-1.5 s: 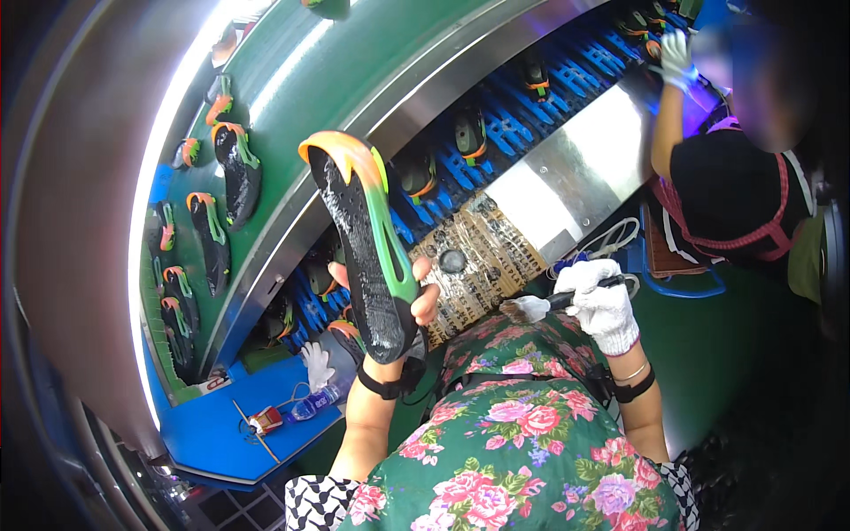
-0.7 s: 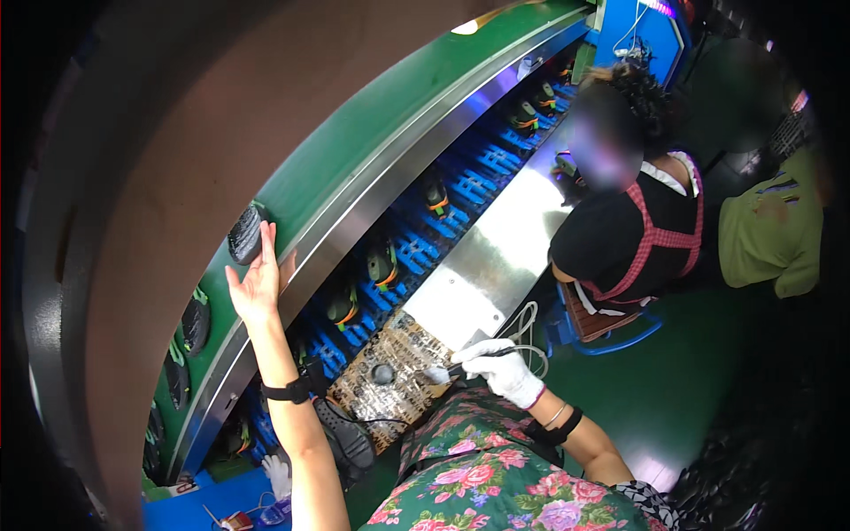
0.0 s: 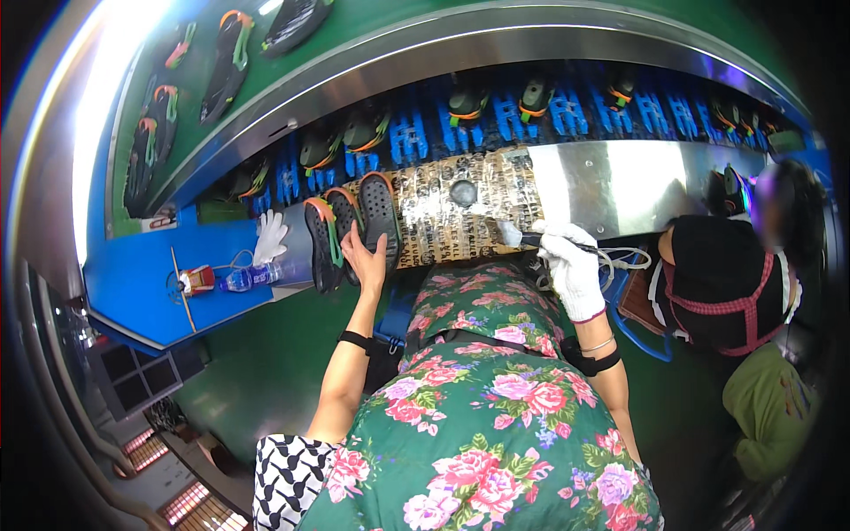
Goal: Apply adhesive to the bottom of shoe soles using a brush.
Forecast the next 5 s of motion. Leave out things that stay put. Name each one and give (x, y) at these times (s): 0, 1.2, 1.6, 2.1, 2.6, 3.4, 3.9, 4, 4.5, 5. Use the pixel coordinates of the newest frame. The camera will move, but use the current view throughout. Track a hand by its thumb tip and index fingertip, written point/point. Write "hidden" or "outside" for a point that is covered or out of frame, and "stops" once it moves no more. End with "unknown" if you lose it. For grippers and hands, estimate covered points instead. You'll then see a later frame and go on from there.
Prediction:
glue brush with tube: (534, 240) (452, 237) (465, 249) (480, 218) (452, 257) (487, 255) (493, 264) (493, 264) (464, 281) (458, 273)
black sole with orange-green trim: (379, 220) (420, 197) (436, 207) (436, 216) (422, 195) (425, 188) (431, 194) (432, 194) (426, 176) (439, 166)
left hand: (386, 237)/(354, 221) (367, 208)/(432, 199) (375, 200)/(443, 204) (385, 208)/(463, 219) (351, 206)/(461, 207) (342, 223)/(468, 204) (347, 235)/(472, 210) (344, 234)/(471, 205) (354, 213)/(482, 204) (367, 192)/(489, 186)
right hand: (550, 242)/(548, 229) (472, 243)/(462, 225) (475, 249)/(464, 230) (499, 249)/(492, 236) (471, 307)/(445, 285) (500, 302)/(494, 298) (508, 301)/(507, 300) (506, 295)/(510, 297) (480, 307)/(483, 305) (492, 332)/(465, 287)

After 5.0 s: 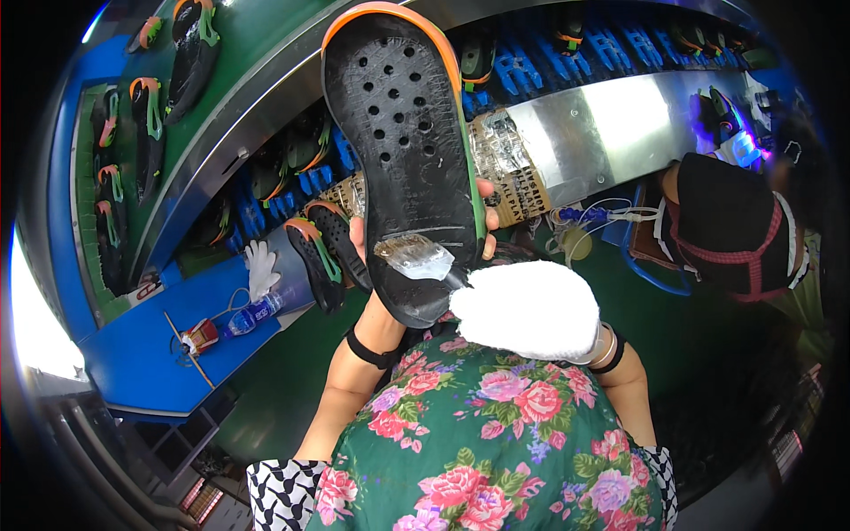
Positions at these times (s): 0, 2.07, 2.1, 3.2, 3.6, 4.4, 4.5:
glue brush with tube: (456, 277) (473, 216) (474, 220) (492, 153) (482, 136) (497, 244) (500, 252)
black sole with orange-green trim: (409, 166) (422, 180) (421, 179) (444, 193) (457, 196) (446, 182) (444, 181)
left hand: (339, 215)/(469, 173) (351, 208)/(417, 181) (353, 205)/(421, 178) (353, 224)/(443, 186) (405, 221)/(466, 185) (372, 193)/(461, 173) (358, 194)/(453, 168)
right hand: (503, 330)/(465, 290) (501, 256)/(498, 250) (505, 261)/(493, 255) (515, 229)/(492, 204) (499, 221)/(483, 189) (523, 323)/(505, 302) (529, 324)/(505, 305)

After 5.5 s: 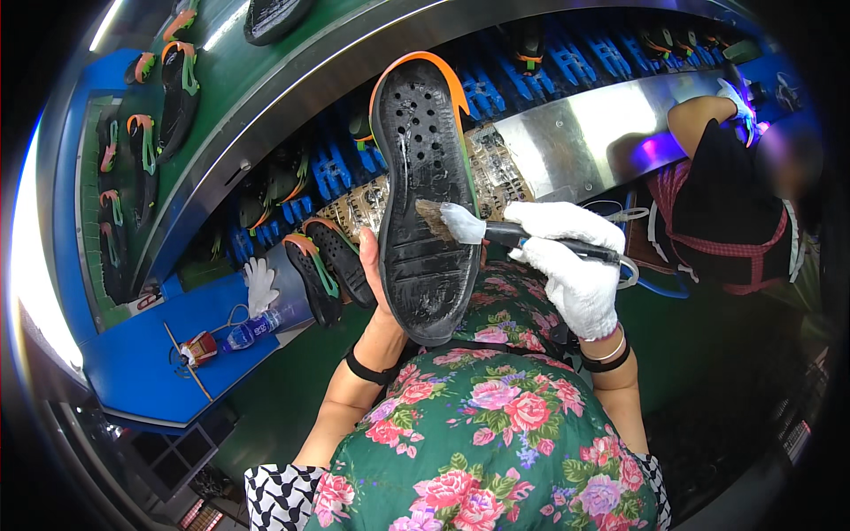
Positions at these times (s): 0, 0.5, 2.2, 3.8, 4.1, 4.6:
glue brush with tube: (498, 232) (473, 258) (458, 276) (540, 167) (554, 246) (577, 205)
black sole with orange-green trim: (426, 199) (429, 200) (421, 183) (469, 184) (451, 140) outside
left hand: (341, 230)/(436, 188) (346, 226)/(445, 189) (341, 203)/(461, 182) (390, 209)/(479, 193) (343, 185)/(451, 142) (237, 4)/outside
right hand: (529, 249)/(526, 231) (504, 319)/(476, 302) (495, 333)/(470, 315) (547, 200)/(550, 179) (572, 264)/(585, 250) (582, 221)/(581, 208)

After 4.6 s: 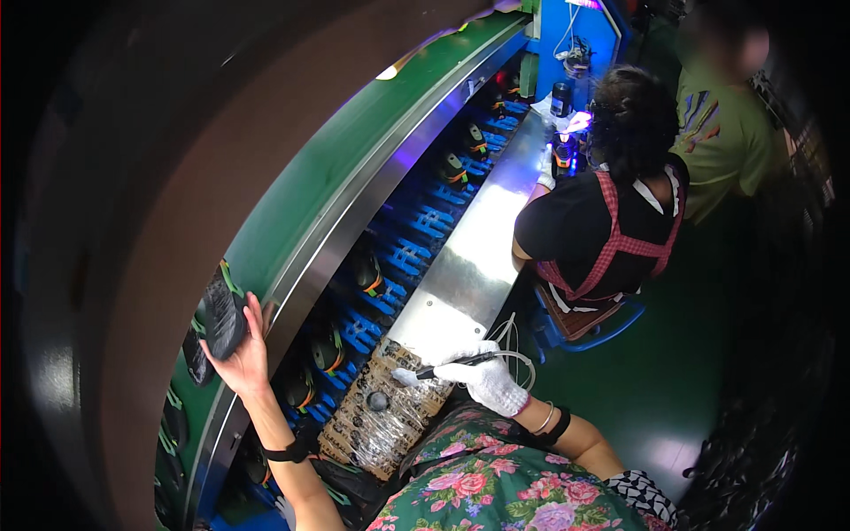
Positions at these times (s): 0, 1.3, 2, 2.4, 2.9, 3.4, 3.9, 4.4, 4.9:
glue brush with tube: (432, 372) (456, 298) (475, 275) (471, 286) (459, 313) (469, 300) (408, 331) (393, 347) (404, 345)
black sole with orange-green trim: (223, 315) hidden hidden hidden hidden hidden (249, 263) stops
black sole with orange-green trim: hidden (401, 50) (391, 75) (359, 107) (323, 164) (310, 298) (394, 384) (401, 370) (403, 364)
left hand: (199, 341)/(232, 298) (365, 107)/(359, 100) (352, 105)/(356, 92) (320, 166)/(317, 155) (287, 204)/(269, 196) (246, 255)/(249, 252) (353, 354)/(364, 344) (363, 364)/(411, 362) (357, 366)/(408, 355)
right hand: (442, 377)/(435, 371) (471, 302)/(465, 293) (472, 282)/(469, 275) (470, 293)/(464, 286) (461, 318)/(454, 309) (472, 306)/(468, 296) (430, 342)/(416, 323) (410, 351)/(399, 336) (418, 352)/(409, 338)

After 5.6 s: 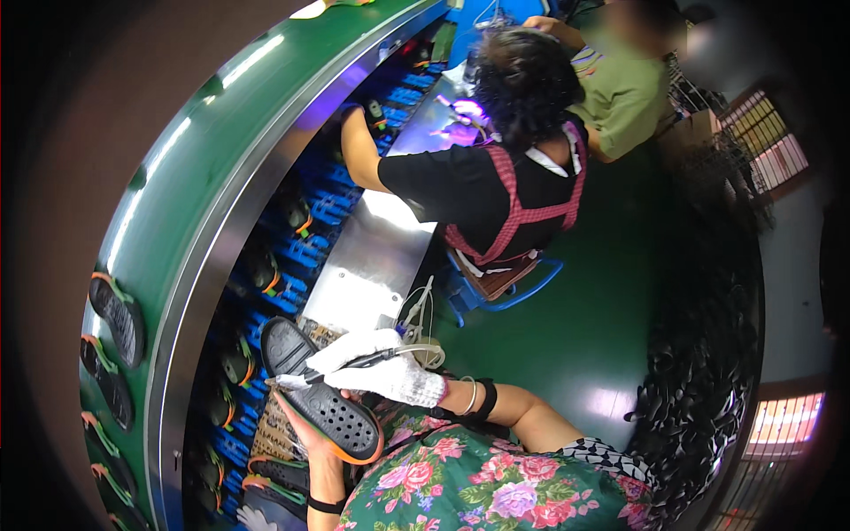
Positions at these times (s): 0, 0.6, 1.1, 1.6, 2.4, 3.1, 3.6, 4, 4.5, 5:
left hand: (271, 392)/(318, 370) (273, 388)/(322, 367) (274, 393)/(324, 373) (272, 397)/(313, 372) (273, 394)/(301, 366) (267, 387)/(293, 360) (266, 398)/(300, 359) (269, 400)/(293, 360) (265, 399)/(286, 356) (265, 397)/(296, 354)

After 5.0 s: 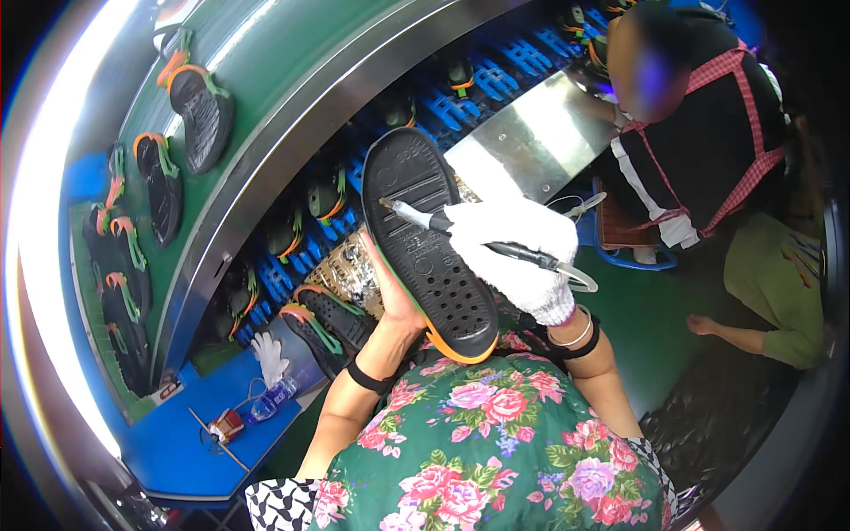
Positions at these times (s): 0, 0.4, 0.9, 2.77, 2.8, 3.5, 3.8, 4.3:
glue brush with tube: (442, 223) (420, 183) (421, 186) (417, 269) (417, 275) (433, 273) (440, 267) (441, 270)
black sole with orange-green trim: (426, 247) (424, 240) (427, 244) (391, 207) (386, 208) (371, 198) (369, 194) (363, 190)
left hand: (353, 237)/(414, 204) (353, 242)/(410, 204) (364, 245)/(418, 211) (334, 222)/(432, 216) (328, 224)/(426, 208) (303, 223)/(402, 178) (307, 214)/(406, 184) (323, 200)/(405, 189)
right hand: (466, 242)/(461, 223) (451, 234)/(434, 207) (446, 255)/(426, 223) (447, 317)/(428, 300) (449, 313)/(431, 296) (459, 300)/(452, 287) (464, 291)/(458, 278) (466, 293)/(461, 278)

